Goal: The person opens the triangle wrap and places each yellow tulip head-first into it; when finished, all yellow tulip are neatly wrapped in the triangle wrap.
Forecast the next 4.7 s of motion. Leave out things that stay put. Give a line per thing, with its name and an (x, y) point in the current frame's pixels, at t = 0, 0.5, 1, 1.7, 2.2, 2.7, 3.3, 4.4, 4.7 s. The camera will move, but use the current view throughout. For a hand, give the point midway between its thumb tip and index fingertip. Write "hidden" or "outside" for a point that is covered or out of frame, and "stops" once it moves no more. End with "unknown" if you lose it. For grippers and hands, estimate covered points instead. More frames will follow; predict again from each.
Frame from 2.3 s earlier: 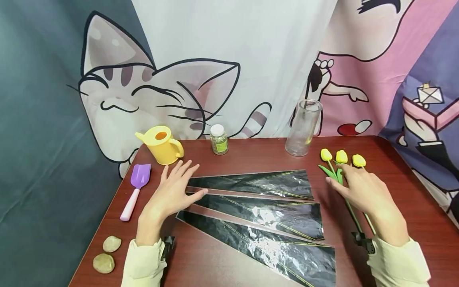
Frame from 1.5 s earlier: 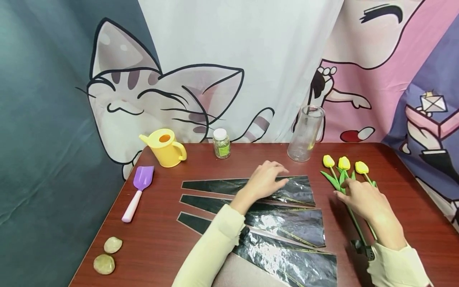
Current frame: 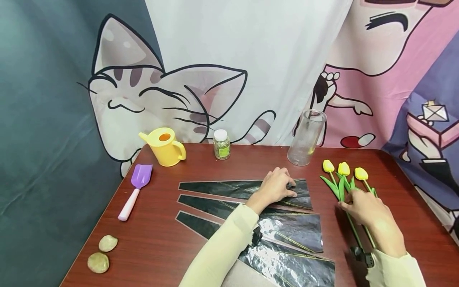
yellow tulip: (340, 197) (340, 197) (340, 199) (339, 201) (328, 200) (320, 190) (343, 178) (347, 188) (331, 186)
right hand: (343, 205) (347, 209) (345, 205) (340, 204) (330, 200) (320, 194) (347, 184) (339, 192) (322, 190)

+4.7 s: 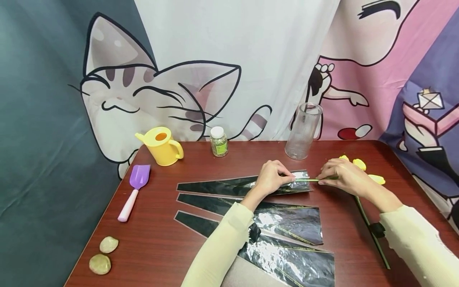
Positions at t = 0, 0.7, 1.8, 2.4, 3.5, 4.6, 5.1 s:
yellow tulip: (328, 179) (314, 180) (309, 185) (305, 181) (274, 186) stops
right hand: (320, 183) (309, 181) (347, 190) (343, 188) (323, 178) (329, 185) (326, 184)

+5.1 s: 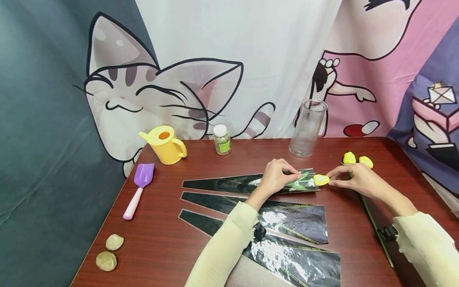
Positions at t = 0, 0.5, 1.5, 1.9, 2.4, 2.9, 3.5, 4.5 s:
yellow tulip: (274, 185) (262, 185) stops
left hand: (301, 176) (302, 175) (300, 176) (292, 174) (288, 202) (318, 222) (314, 223) (312, 217)
right hand: (331, 182) (318, 183) (324, 177) (329, 179) (353, 182) (360, 180) (357, 180) (361, 190)

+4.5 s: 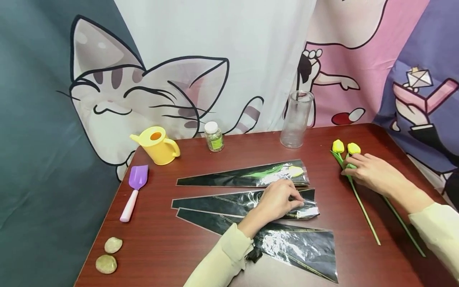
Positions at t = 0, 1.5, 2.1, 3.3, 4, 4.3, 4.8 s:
yellow tulip: (350, 179) (349, 165) (373, 179) (309, 190) (303, 193) (305, 191) (310, 191)
left hand: (304, 205) (300, 198) (299, 193) stops
right hand: (350, 176) (351, 169) (384, 181) (317, 192) (312, 195) (322, 191) (340, 190)

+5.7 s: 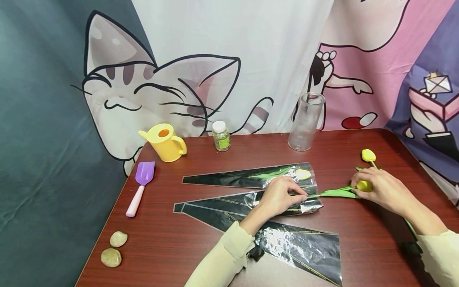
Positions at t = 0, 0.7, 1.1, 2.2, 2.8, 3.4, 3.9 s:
yellow tulip: (320, 195) (304, 197) (288, 200) (286, 201) (286, 202) (282, 201) (269, 202)
right hand: (355, 192) (336, 196) (320, 198) (339, 195) (335, 198) (331, 198) (316, 199)

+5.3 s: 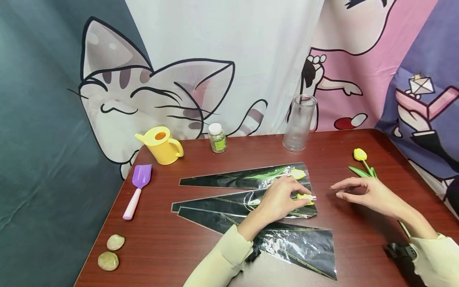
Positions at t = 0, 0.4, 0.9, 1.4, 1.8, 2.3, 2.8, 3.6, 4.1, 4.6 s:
yellow tulip: (382, 192) (382, 192) (382, 192) (382, 192) (382, 192) (382, 192) (383, 192) (373, 197) (367, 199) (361, 201)
left hand: (313, 200) (327, 248) (325, 248) (320, 246) (319, 235) stops
right hand: (337, 192) (352, 190) (357, 190) (358, 191) (357, 190) (358, 191) (373, 178) (369, 176) (365, 193) (379, 187)

